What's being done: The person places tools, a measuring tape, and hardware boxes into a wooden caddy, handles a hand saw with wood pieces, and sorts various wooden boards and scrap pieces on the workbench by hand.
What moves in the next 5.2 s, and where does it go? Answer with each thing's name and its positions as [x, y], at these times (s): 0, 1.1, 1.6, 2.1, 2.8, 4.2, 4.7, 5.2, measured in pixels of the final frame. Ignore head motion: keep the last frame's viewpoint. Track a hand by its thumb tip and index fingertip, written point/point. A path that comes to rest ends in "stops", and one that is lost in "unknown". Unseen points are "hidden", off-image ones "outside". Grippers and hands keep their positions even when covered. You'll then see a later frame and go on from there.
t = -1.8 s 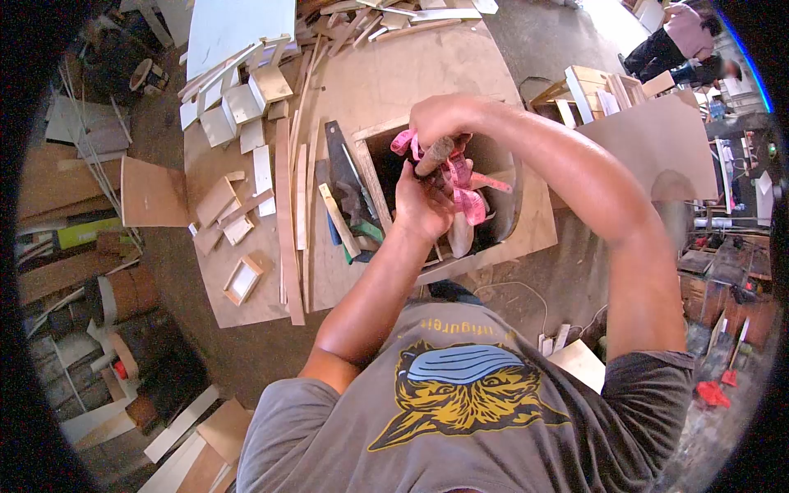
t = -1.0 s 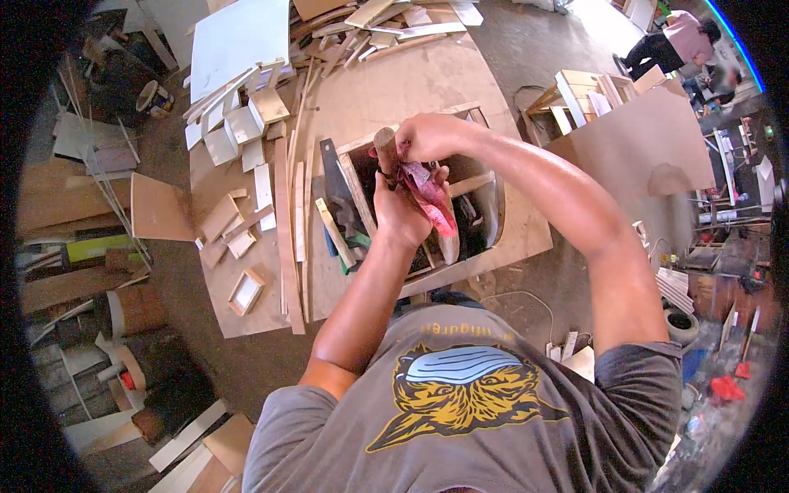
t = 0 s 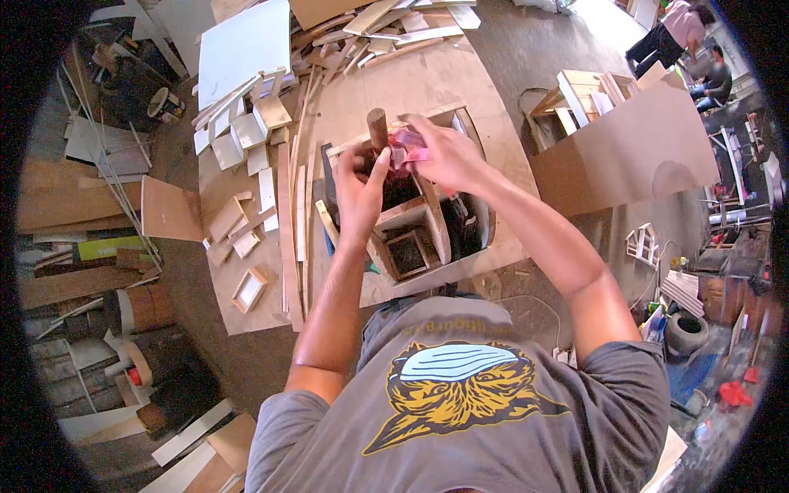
pink measuring tape: [406, 150] [390, 142] [389, 151] [377, 158] [381, 152] [452, 206] [443, 199] [438, 195]
tool with a thick round wooden handle: [380, 136] [346, 128] [347, 147] [335, 168] [336, 163] [336, 163] [332, 150] [337, 147]
left hand: [381, 153]/[365, 147] [360, 128]/[348, 112] [378, 145]/[346, 138] [364, 161]/[337, 164] [361, 153]/[336, 154] [350, 154]/[333, 152] [346, 142]/[330, 139] [351, 140]/[334, 134]
right hand: [418, 151]/[409, 122] [407, 126]/[398, 120] [401, 135]/[395, 129] [385, 134]/[385, 134] [394, 146]/[390, 142] [392, 209]/[391, 209] [390, 203]/[386, 206] [379, 203]/[374, 206]

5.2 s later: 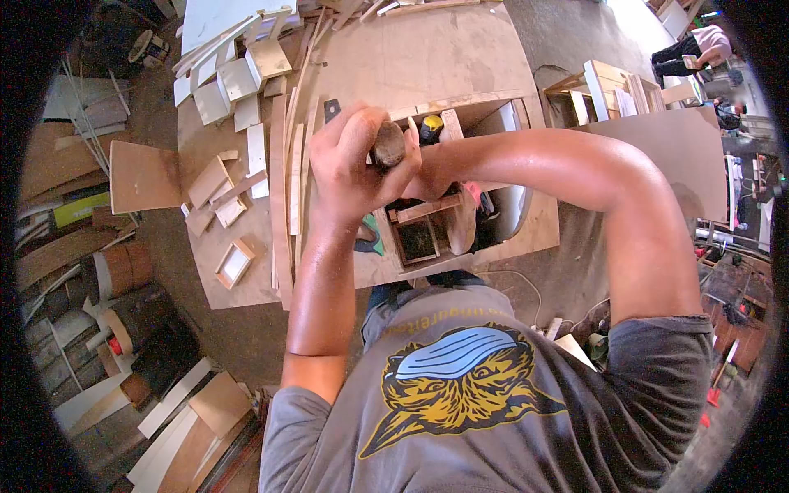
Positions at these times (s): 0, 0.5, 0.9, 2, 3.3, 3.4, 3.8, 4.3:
pink measuring tape: [473, 192] [476, 197] [477, 201] [439, 138] [465, 167] [459, 162] [434, 160] [419, 182]
tool with a thick round wooden handle: [388, 145] [405, 149] [386, 151] [372, 200] [388, 133] [388, 132] [374, 139] [496, 89]
left hand: [408, 136]/[388, 127] [428, 144]/[409, 134] [406, 142]/[389, 136] [386, 179]/[369, 184] [431, 138]/[394, 142] [432, 149]/[395, 152] [419, 165]/[381, 137] [396, 193]/[367, 153]
right hand: [403, 192]/[395, 194] [418, 185]/[411, 182] [427, 202]/[426, 197] [431, 181]/[428, 161] [486, 162]/[497, 144] [483, 188]/[493, 174] [447, 173]/[458, 160] [512, 159]/[531, 146]

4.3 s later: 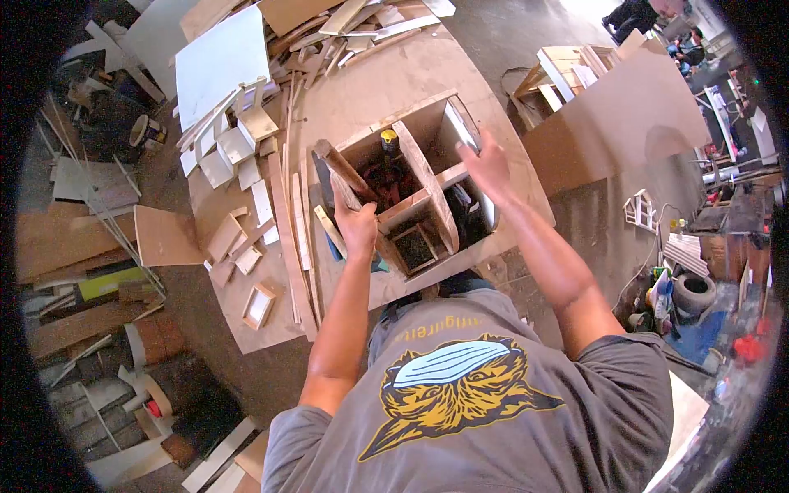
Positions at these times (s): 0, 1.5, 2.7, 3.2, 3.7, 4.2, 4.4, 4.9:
wooden tool caddy with compartments: [413, 187] [445, 145] stops
hand saw bundled with a hammer, square and wood piece: [333, 222] [333, 222] [338, 220] [340, 218] [343, 216] [345, 227] [342, 230] [348, 242]
left hand: [372, 201]/[343, 175] [328, 199]/[323, 196] [342, 235]/[328, 233] [342, 232]/[331, 236] [345, 233]/[339, 238] [343, 241]/[336, 238] [342, 246]/[336, 240] [351, 261]/[339, 253]
right hand: [461, 147]/[478, 132] [376, 204]/[374, 190] [360, 239]/[368, 222] [359, 237]/[368, 212] [363, 237]/[375, 227] [372, 243]/[374, 230] [371, 248]/[375, 233] [385, 262]/[391, 246]

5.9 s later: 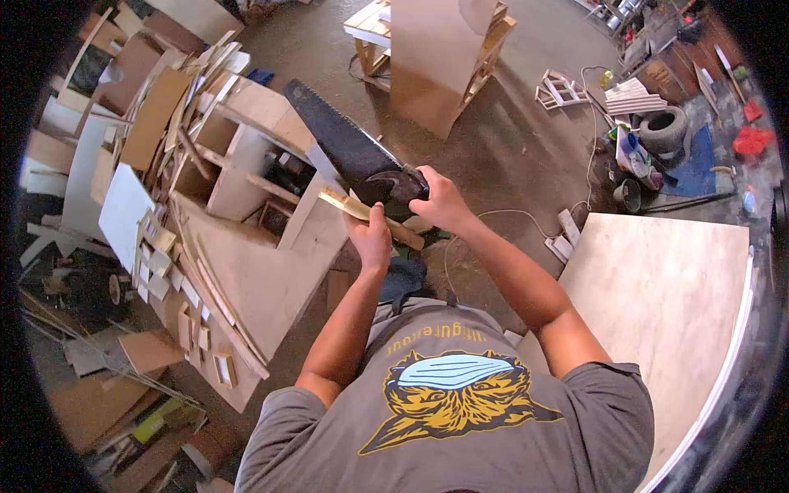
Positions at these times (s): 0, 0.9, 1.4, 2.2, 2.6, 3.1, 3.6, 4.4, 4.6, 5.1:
hand saw bundled with a hammer, square and wood piece: [366, 176] [435, 69] [390, 52] [280, 84] [267, 105] [260, 107] [259, 105] stops
left hand: [376, 206]/[361, 197] [441, 77]/[432, 80] [397, 57]/[389, 62] [278, 82]/[277, 92] [264, 104]/[260, 116] [259, 107]/[253, 122] [275, 96]/[254, 107] [261, 106]/[246, 118] [259, 111]/[245, 122] [261, 104]/[246, 118]
right hand: [413, 201]/[414, 178] [468, 76]/[471, 67] [424, 42]/[421, 37] [295, 68]/[297, 64] [277, 96]/[283, 91] [272, 96]/[274, 89] [273, 93]/[268, 91] [264, 99]/[254, 99] [259, 102]/[249, 103] [264, 98]/[257, 96]

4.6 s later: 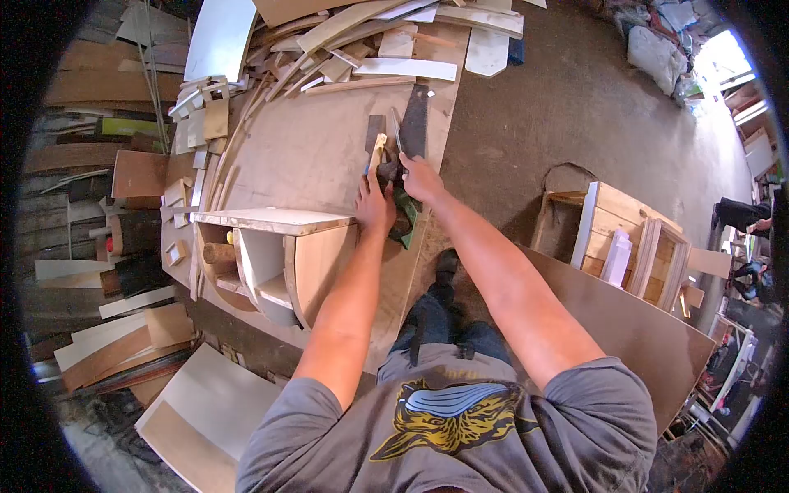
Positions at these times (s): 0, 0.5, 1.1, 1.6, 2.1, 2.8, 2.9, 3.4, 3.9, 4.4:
wooden tool caddy with compartments: [274, 264] [274, 264] [274, 264] [274, 264] [277, 261] [304, 306] [327, 328] [486, 448] [514, 475] [530, 467]
left hand: [390, 186]/[368, 170] [395, 193]/[369, 179] [365, 293]/[358, 272] [233, 319]/[219, 306] [218, 258]/[214, 257] [238, 305]/[233, 302] [256, 323]/[249, 316] [478, 472]/[474, 460] [527, 481]/[529, 477] [550, 471]/[552, 466]
right hand: [405, 176]/[402, 153] [411, 184]/[416, 160] [369, 273]/[368, 257] [284, 319]/[322, 280] [274, 295]/[309, 290] [339, 369]/[349, 368] [366, 398]/[376, 395] [504, 487]/[503, 483] outside [521, 491]/[518, 492]

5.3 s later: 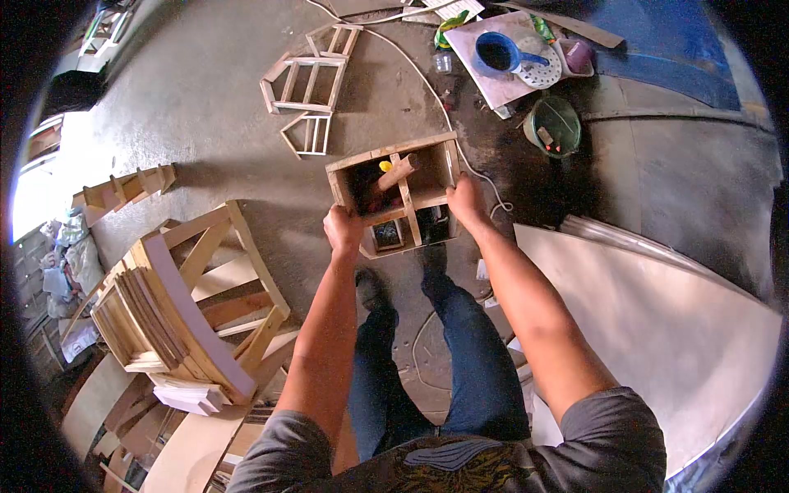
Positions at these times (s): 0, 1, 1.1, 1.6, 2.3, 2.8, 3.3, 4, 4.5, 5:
wooden tool caddy with compartments: [398, 195] [400, 178] stops
left hand: [353, 211]/[346, 213] [363, 193]/[359, 194] [363, 193]/[357, 193] [352, 200]/[349, 199] outside outside outside outside outside outside
right hand: [447, 188]/[457, 183] [439, 171]/[448, 165] [438, 170]/[448, 162] [389, 188]/[395, 164] outside outside outside outside outside outside

